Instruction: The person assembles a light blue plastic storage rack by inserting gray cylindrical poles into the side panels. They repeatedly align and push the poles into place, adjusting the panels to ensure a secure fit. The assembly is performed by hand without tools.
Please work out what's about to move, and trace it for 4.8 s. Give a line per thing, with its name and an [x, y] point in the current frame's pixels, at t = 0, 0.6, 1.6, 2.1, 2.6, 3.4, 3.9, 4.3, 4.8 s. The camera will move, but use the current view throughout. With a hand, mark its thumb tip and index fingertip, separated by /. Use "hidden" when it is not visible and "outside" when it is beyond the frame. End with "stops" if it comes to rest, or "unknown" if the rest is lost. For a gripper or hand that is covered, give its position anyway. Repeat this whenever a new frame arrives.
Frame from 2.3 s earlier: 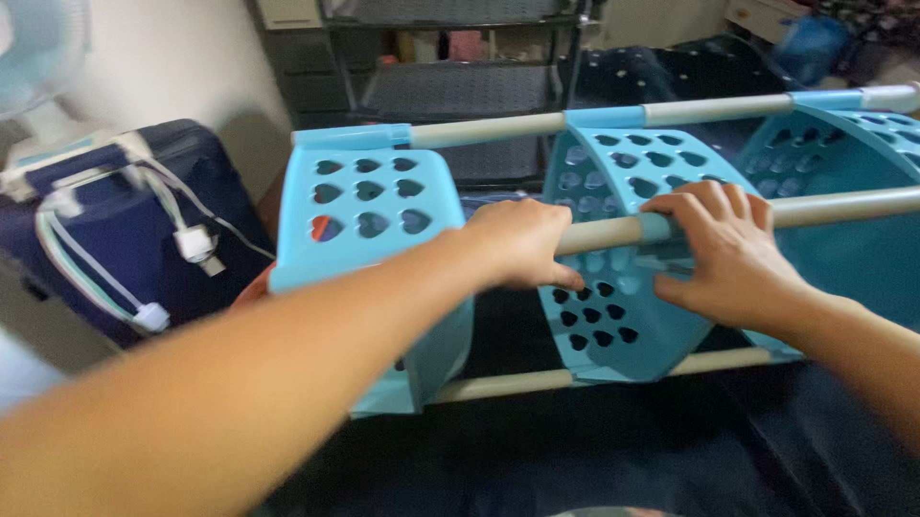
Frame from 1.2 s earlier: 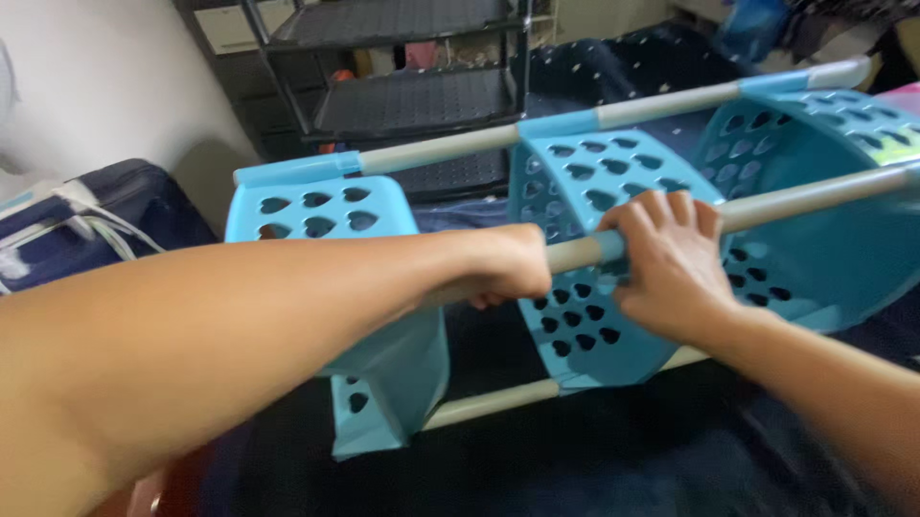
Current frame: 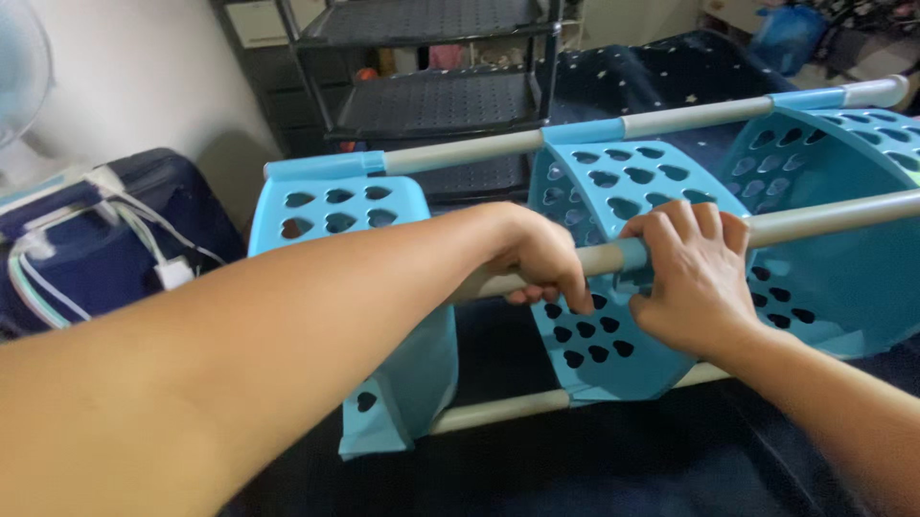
light blue plastic storage rack with gray poles: [618, 251] [620, 257] [556, 273] [553, 275] [552, 272] [555, 265] [556, 267] [556, 275] [549, 266]
left hand: [587, 315]/[567, 309] [565, 271]/[573, 267] [295, 265]/[298, 274] [297, 267]/[300, 277] [297, 273]/[309, 274] [304, 272]/[275, 300] [305, 270]/[277, 296] [306, 268]/[279, 290] [300, 265]/[287, 297]
right hand: [643, 299]/[630, 232] [650, 298]/[633, 231] [519, 309]/[536, 260] [515, 286]/[529, 260] [529, 290]/[551, 263] [521, 293]/[536, 264] [507, 293]/[527, 278] [510, 303]/[523, 279] [467, 293]/[494, 276]

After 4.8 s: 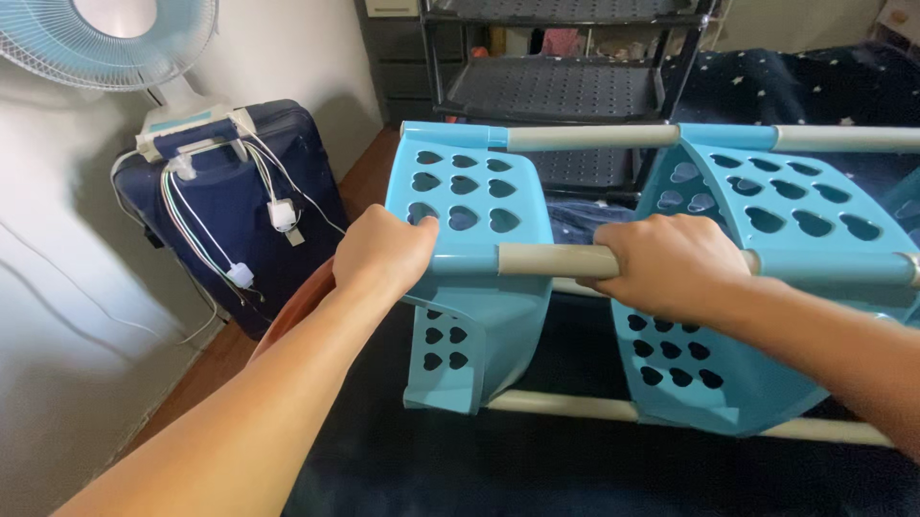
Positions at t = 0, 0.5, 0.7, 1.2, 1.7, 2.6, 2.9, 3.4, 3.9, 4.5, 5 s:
light blue plastic storage rack with gray poles: [678, 270] [686, 276] [682, 272] [686, 270] [681, 283] [687, 279] [698, 277] [700, 267] [701, 272] stops
left hand: [429, 221]/[409, 248] [439, 226]/[412, 241] [438, 230]/[411, 248] [439, 228]/[414, 247] [447, 230]/[400, 239] [454, 224]/[393, 204] [522, 294]/[478, 171] [482, 315]/[460, 192] stops
right hand: [582, 280]/[611, 270] [585, 281]/[602, 253] [590, 284]/[616, 265] [579, 285]/[610, 273] [595, 286]/[602, 260] [590, 282]/[608, 257] [625, 280]/[656, 272] [616, 293]/[640, 286] [595, 285]/[606, 251] [593, 289]/[614, 276] [601, 278]/[612, 259]

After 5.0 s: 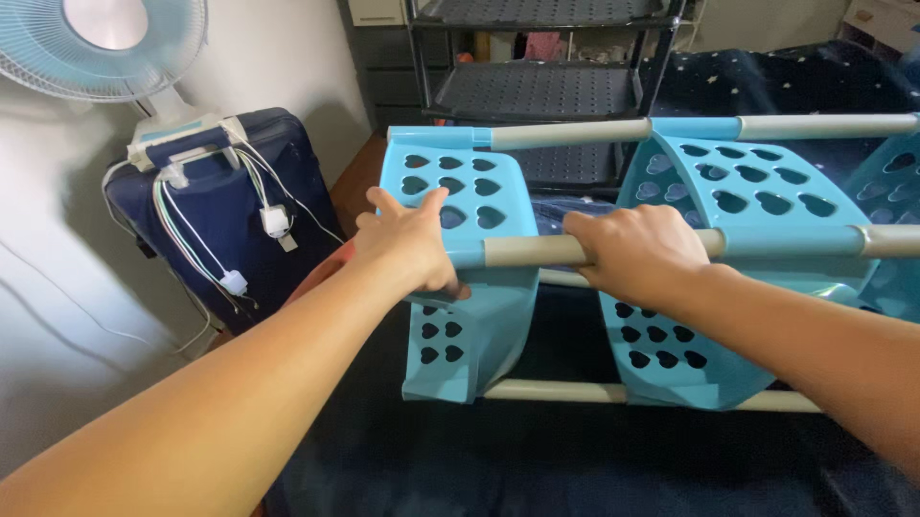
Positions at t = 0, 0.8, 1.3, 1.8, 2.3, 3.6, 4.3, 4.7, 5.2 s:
left hand: [466, 302]/[441, 187] [466, 302]/[436, 186] [484, 286]/[456, 232] [489, 284]/[458, 238] stops
right hand: [577, 263]/[587, 244] [563, 276]/[578, 262] [561, 281]/[574, 264] [549, 270]/[575, 245] [553, 282]/[571, 261] [559, 290]/[560, 280] [559, 255]/[556, 234] [553, 264]/[567, 247] [551, 291]/[561, 267]

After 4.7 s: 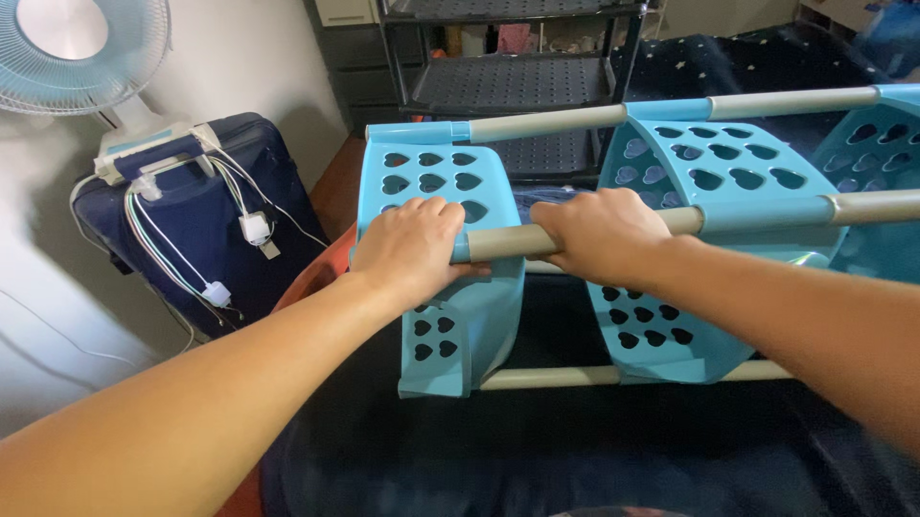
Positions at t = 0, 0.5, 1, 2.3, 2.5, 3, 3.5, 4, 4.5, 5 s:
right hand: [541, 254]/[553, 237] [541, 280]/[549, 257] [540, 280]/[546, 255] [584, 276]/[586, 260] [580, 261]/[583, 246] [583, 245]/[582, 232] [591, 276]/[599, 260] [581, 268]/[578, 254] [577, 238]/[568, 219] [562, 256]/[571, 242]

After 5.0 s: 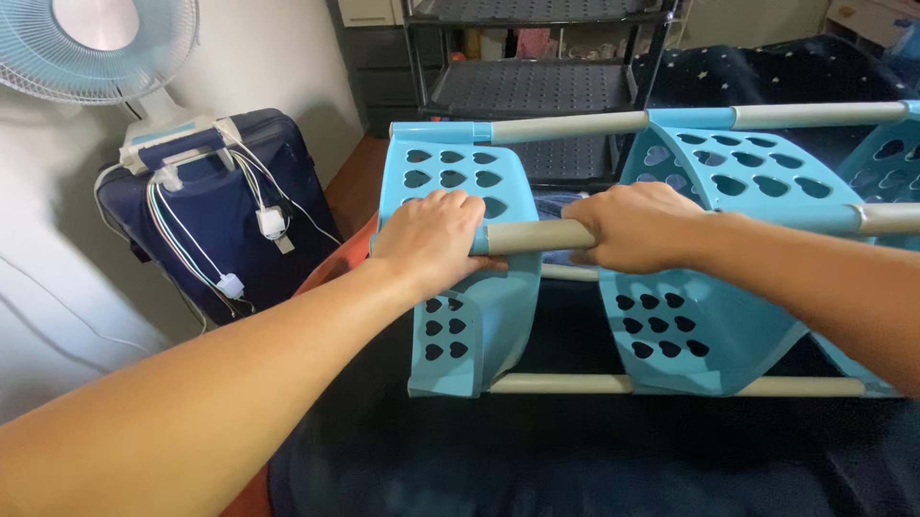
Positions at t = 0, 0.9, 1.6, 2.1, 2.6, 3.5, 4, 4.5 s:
light blue plastic storage rack with gray poles: [668, 244] [668, 239] [668, 241] [671, 244] [671, 243] [670, 240] [680, 243] [686, 235]
left hand: [498, 272]/[468, 226] [493, 270]/[470, 224] [502, 275]/[466, 229] [492, 271]/[469, 226] [496, 273]/[468, 227] [502, 272]/[467, 228] [458, 176]/[422, 174] [435, 154]/[432, 171]
right hand: [578, 260]/[588, 248] [581, 252]/[568, 216] [574, 281]/[593, 266] [565, 265]/[579, 242] [566, 251]/[586, 228] [582, 282]/[596, 259] [788, 137]/[811, 133] [784, 167]/[813, 201]

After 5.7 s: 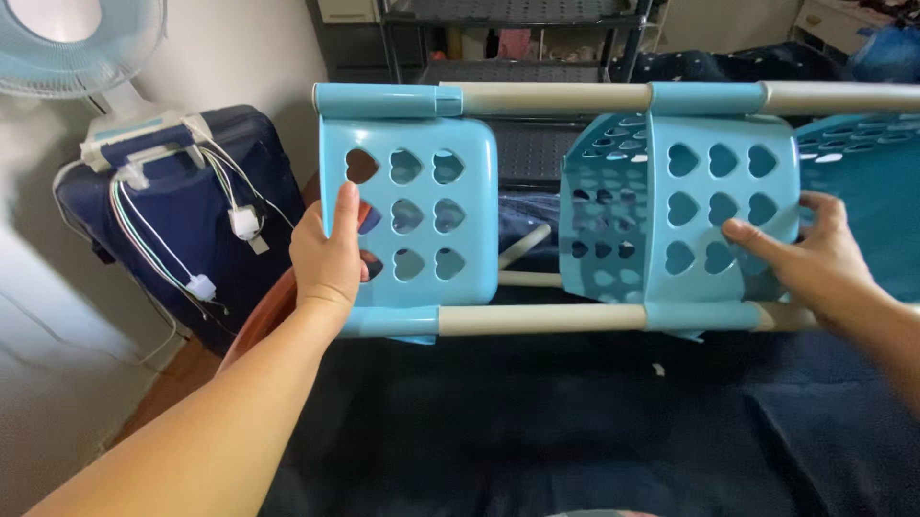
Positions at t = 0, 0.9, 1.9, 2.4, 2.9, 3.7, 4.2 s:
light blue plastic storage rack with gray poles: [661, 215] [627, 265] [609, 279] stops
left hand: [350, 188]/[360, 221] [449, 211]/[438, 170] [415, 288]/[426, 253] stops
right hand: [727, 238]/[813, 209] [558, 191]/[568, 131] [499, 280]/[499, 245] [494, 292]/[499, 255] [495, 297]/[503, 262] [501, 296]/[504, 265] [496, 300]/[498, 268]

